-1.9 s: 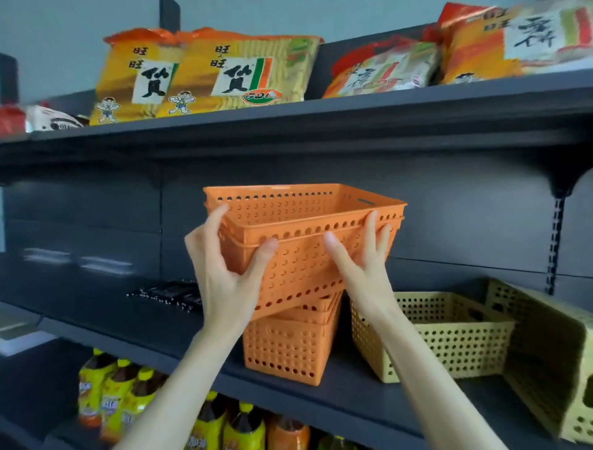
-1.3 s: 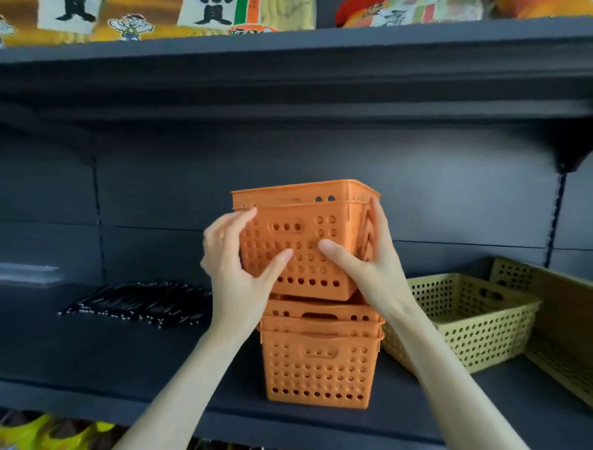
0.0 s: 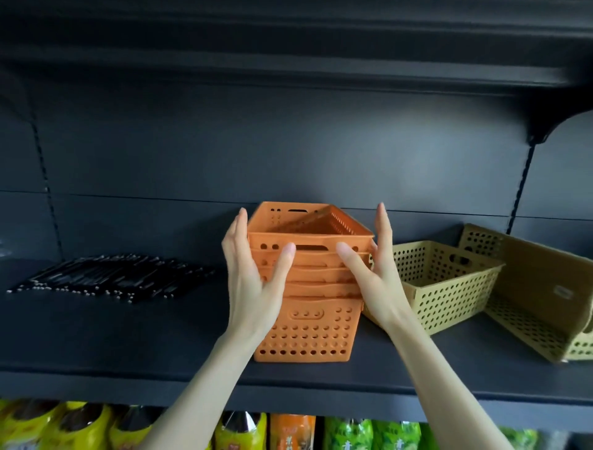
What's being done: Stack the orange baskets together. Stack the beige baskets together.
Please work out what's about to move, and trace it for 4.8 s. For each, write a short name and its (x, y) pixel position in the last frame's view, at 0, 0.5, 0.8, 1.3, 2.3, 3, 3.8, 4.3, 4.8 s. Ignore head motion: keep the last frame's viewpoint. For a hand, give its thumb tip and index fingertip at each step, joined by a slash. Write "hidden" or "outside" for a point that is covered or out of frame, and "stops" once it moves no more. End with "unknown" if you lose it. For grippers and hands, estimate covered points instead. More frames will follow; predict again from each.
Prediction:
two nested orange baskets: (308, 239) (283, 238) (281, 236) (275, 229) stops
three nested orange baskets: (308, 311) (283, 310) (280, 305) (273, 289) stops
beige perforated basket: (437, 285) (437, 285) (437, 285) (437, 285) (450, 286) (475, 299) (495, 305) (546, 328) (527, 328)
beige perforated basket: (533, 289) (533, 289) (533, 289) (533, 289) (584, 291) outside outside (483, 247) (494, 277)
left hand: (291, 244)/(245, 205) (240, 233)/(224, 212) (242, 239)/(212, 212) (361, 300)/(358, 290) (483, 311)/(464, 287) (495, 302)/(471, 284) (479, 313)/(466, 294) (509, 299)/(428, 250) (505, 300)/(430, 270)
right hand: (340, 244)/(374, 201) (313, 244)/(330, 216) (308, 247)/(330, 213) (430, 280)/(424, 278) outside outside outside outside outside

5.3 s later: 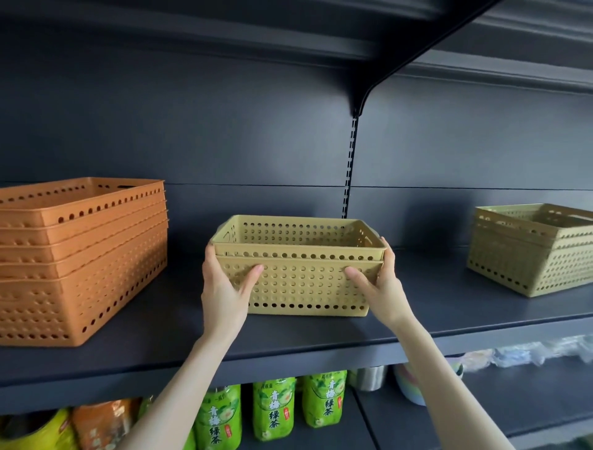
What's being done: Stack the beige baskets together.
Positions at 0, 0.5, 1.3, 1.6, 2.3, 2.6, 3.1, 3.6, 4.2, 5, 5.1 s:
beige perforated basket: (296, 241) (303, 243) (303, 243) (303, 243) (303, 243) (303, 243) (303, 243) (303, 243) (303, 243) (299, 258) (298, 258)
three nested beige baskets: (533, 248) (533, 248) (533, 248) (525, 248) (514, 248) (503, 240) (431, 248) (324, 179) (306, 192) (300, 223) (300, 222)
left hand: (261, 265)/(212, 238) (344, 294)/(339, 286) outside/(569, 251) (588, 237)/(521, 227) outside/(540, 233) outside/(549, 228) (563, 272)/(472, 240) (330, 171)/(261, 132) (256, 178)/(229, 165) (226, 196)/(222, 206) (228, 193)/(222, 201)
right hand: (347, 268)/(376, 237) (436, 274)/(435, 262) outside outside outside outside outside (436, 180)/(449, 152) (357, 188)/(391, 165) (367, 205)/(372, 209) (368, 195)/(368, 207)

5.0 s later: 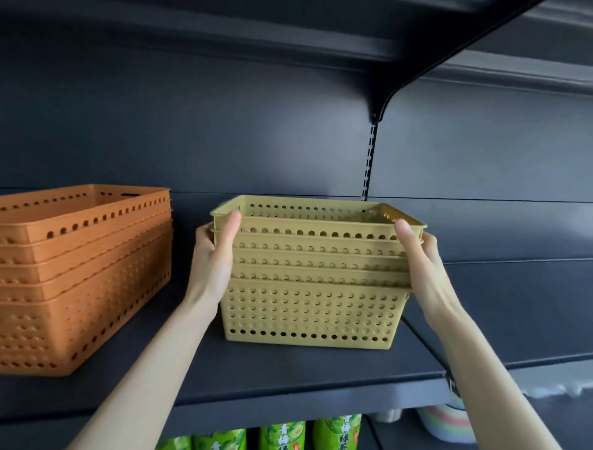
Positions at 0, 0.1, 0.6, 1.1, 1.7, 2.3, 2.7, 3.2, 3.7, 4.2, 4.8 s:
beige perforated basket: (312, 315) (311, 316) (310, 316) (360, 355) outside outside outside outside outside (590, 283) (569, 275)
beige perforated basket: (313, 276) (313, 276) (314, 281) (387, 344) outside outside outside outside outside outside outside
three nested beige baskets: (315, 237) (315, 236) (316, 238) (422, 289) hidden outside outside outside outside outside outside
left hand: (236, 210)/(231, 219) (239, 206)/(231, 214) (235, 214)/(234, 210) (298, 275)/(284, 243) unknown
right hand: (400, 223)/(399, 225) (400, 211)/(394, 223) (403, 220)/(393, 224) (586, 311)/(544, 261) unknown

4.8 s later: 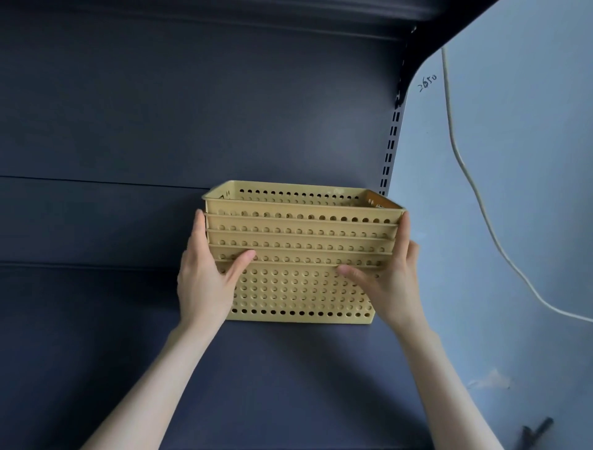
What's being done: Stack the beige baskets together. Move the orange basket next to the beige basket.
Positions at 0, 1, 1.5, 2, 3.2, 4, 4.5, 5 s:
beige perforated basket: (298, 293) (329, 289) stops
beige perforated basket: (300, 258) (327, 256) stops
three nested beige baskets: (303, 218) (329, 215) stops
left hand: (255, 248)/(199, 207) outside/(1, 331) unknown
right hand: (336, 269)/(403, 212) (189, 324)/(206, 302) outside unknown

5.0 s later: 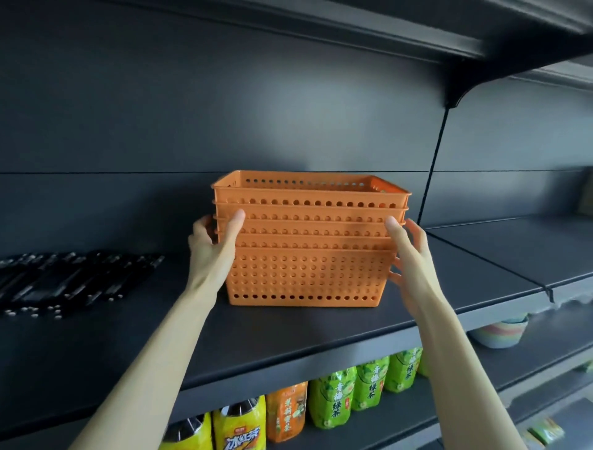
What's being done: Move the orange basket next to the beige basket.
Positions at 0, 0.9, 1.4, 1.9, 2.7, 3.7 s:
two nested orange baskets: (311, 198) outside outside outside outside outside
three nested orange baskets: (308, 263) (588, 320) outside outside outside outside
left hand: (241, 208)/(220, 213) outside/(527, 228) unknown
right hand: (385, 220)/(396, 216) outside unknown

